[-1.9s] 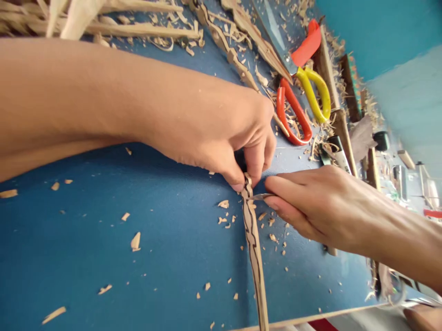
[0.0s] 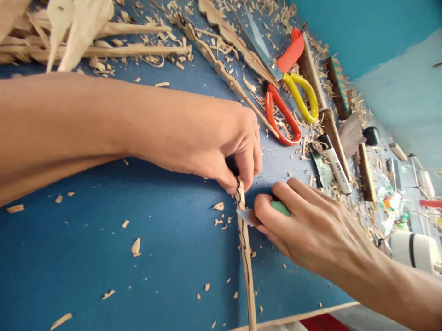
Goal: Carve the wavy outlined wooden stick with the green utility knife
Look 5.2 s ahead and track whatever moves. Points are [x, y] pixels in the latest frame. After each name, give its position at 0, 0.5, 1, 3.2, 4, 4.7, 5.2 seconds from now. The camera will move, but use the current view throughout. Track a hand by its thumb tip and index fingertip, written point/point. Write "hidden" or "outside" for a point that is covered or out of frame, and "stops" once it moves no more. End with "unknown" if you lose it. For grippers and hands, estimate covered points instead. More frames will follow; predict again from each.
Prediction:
wavy wooden stick with black outline: [246, 254] [256, 258] [250, 250] hidden hidden hidden hidden
green utility knife: [278, 211] [283, 208] [272, 199] [372, 215] hidden hidden hidden
right hand: [257, 213]/[259, 211] [264, 222]/[260, 210] [267, 204]/[277, 211] [337, 209]/[318, 199] unknown

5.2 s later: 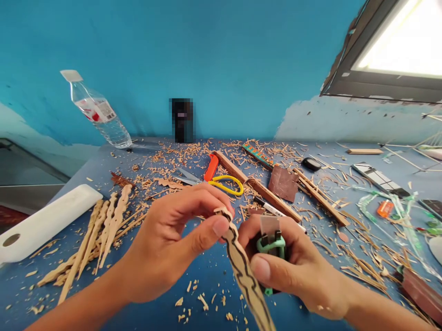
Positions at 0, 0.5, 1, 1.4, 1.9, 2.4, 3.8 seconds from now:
wavy wooden stick with black outline: [244, 273] [244, 233] [244, 244] [242, 221] [223, 222] [229, 235] [218, 313]
green utility knife: [271, 251] [277, 235] [275, 243] [283, 247] [273, 240] [273, 234] [222, 274]
left hand: [233, 216]/[229, 235] [223, 205]/[220, 204] [221, 199]/[217, 203] [237, 219]/[233, 217] [235, 234]/[227, 231] [257, 252]/[251, 233] [208, 276]/[211, 284]
right hand: [247, 270]/[244, 262] [244, 253]/[247, 251] [247, 263]/[240, 251] [244, 257]/[245, 261] [274, 268]/[252, 236] [258, 257]/[252, 228] [212, 277]/[236, 279]

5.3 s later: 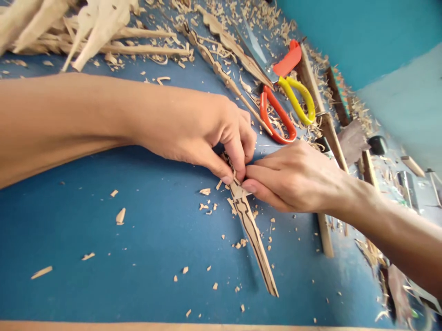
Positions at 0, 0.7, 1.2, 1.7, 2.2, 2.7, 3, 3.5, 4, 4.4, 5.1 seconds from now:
wavy wooden stick with black outline: [249, 223] [247, 224] [251, 226] [250, 226] [250, 225] [249, 224] [248, 214] [248, 216] [251, 218] [250, 221] [249, 221]
green utility knife: [247, 187] [244, 188] [249, 192] [288, 194] [279, 204] [279, 206] [279, 203] [280, 198] [278, 194] [274, 202] [268, 203]
left hand: [233, 181]/[238, 189] [235, 181]/[242, 190] [233, 184]/[242, 195] [230, 184]/[237, 193] [233, 184]/[236, 190] [233, 184]/[234, 190] [235, 185]/[227, 179] [232, 187]/[222, 180] [228, 184]/[225, 182] [228, 184]/[222, 181] [221, 186]/[220, 183]
right hand: [245, 184]/[252, 185] [243, 188]/[255, 190] [246, 186]/[270, 190] [273, 190]/[260, 195] [266, 199]/[255, 204] [261, 201]/[254, 204] [259, 200]/[259, 204] [261, 200]/[253, 204] [268, 196]/[252, 193] [256, 221]/[259, 208] [252, 218]/[260, 215]

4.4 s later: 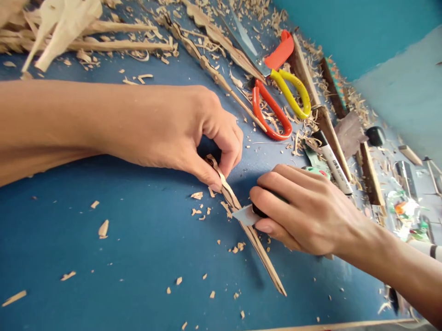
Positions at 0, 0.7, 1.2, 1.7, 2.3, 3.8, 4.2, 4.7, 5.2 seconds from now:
green utility knife: [271, 203] [265, 204] [268, 199] [285, 203] hidden hidden hidden hidden hidden
left hand: [222, 187]/[215, 184] [215, 189]/[213, 186] [223, 186]/[213, 187] [230, 179]/[211, 186] unknown
right hand: [252, 225]/[256, 209] [248, 222]/[258, 216] [239, 221]/[245, 209] [268, 197]/[273, 200] unknown

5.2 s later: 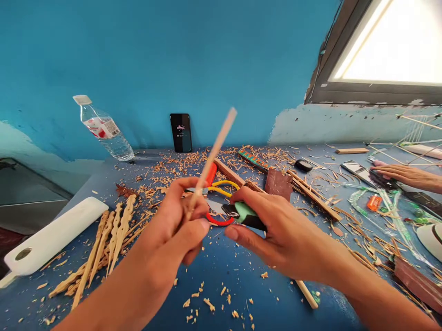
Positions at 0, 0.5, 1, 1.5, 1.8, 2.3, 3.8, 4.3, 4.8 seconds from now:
wavy wooden stick with black outline: [201, 182] [206, 206] [190, 190] [219, 225] [219, 229] [220, 220] [219, 224] [214, 216] [216, 228]
green utility knife: [245, 213] [282, 198] [249, 242] [257, 233] [253, 235] [246, 228] [247, 228] [245, 218] [250, 228]
left hand: [213, 204]/[206, 198] [197, 209]/[198, 202] [207, 188]/[215, 206] [257, 276]/[225, 207] [261, 272]/[241, 242] [242, 236]/[234, 239] [245, 237]/[233, 242] [246, 232]/[237, 229] [252, 242]/[226, 246]
right hand: [225, 227]/[233, 215] [249, 204]/[253, 198] [213, 251]/[233, 245] [249, 232]/[247, 233] [241, 230]/[247, 238] [233, 224]/[238, 231] [235, 229]/[240, 233] [233, 220]/[237, 221] [226, 243]/[227, 252]

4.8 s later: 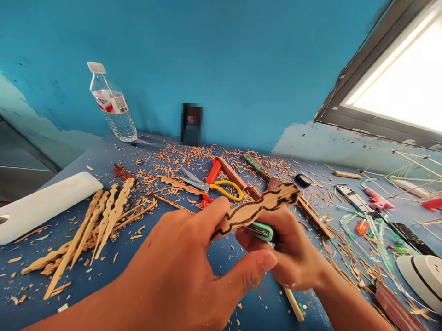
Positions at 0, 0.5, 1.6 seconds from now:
green utility knife: [262, 231] [253, 240] [263, 226]
left hand: [266, 245]/[235, 245] [272, 236]/[227, 241] [236, 231]/[232, 221]
right hand: [235, 242]/[235, 252] [222, 254]/[216, 247] [246, 223]/[252, 228]

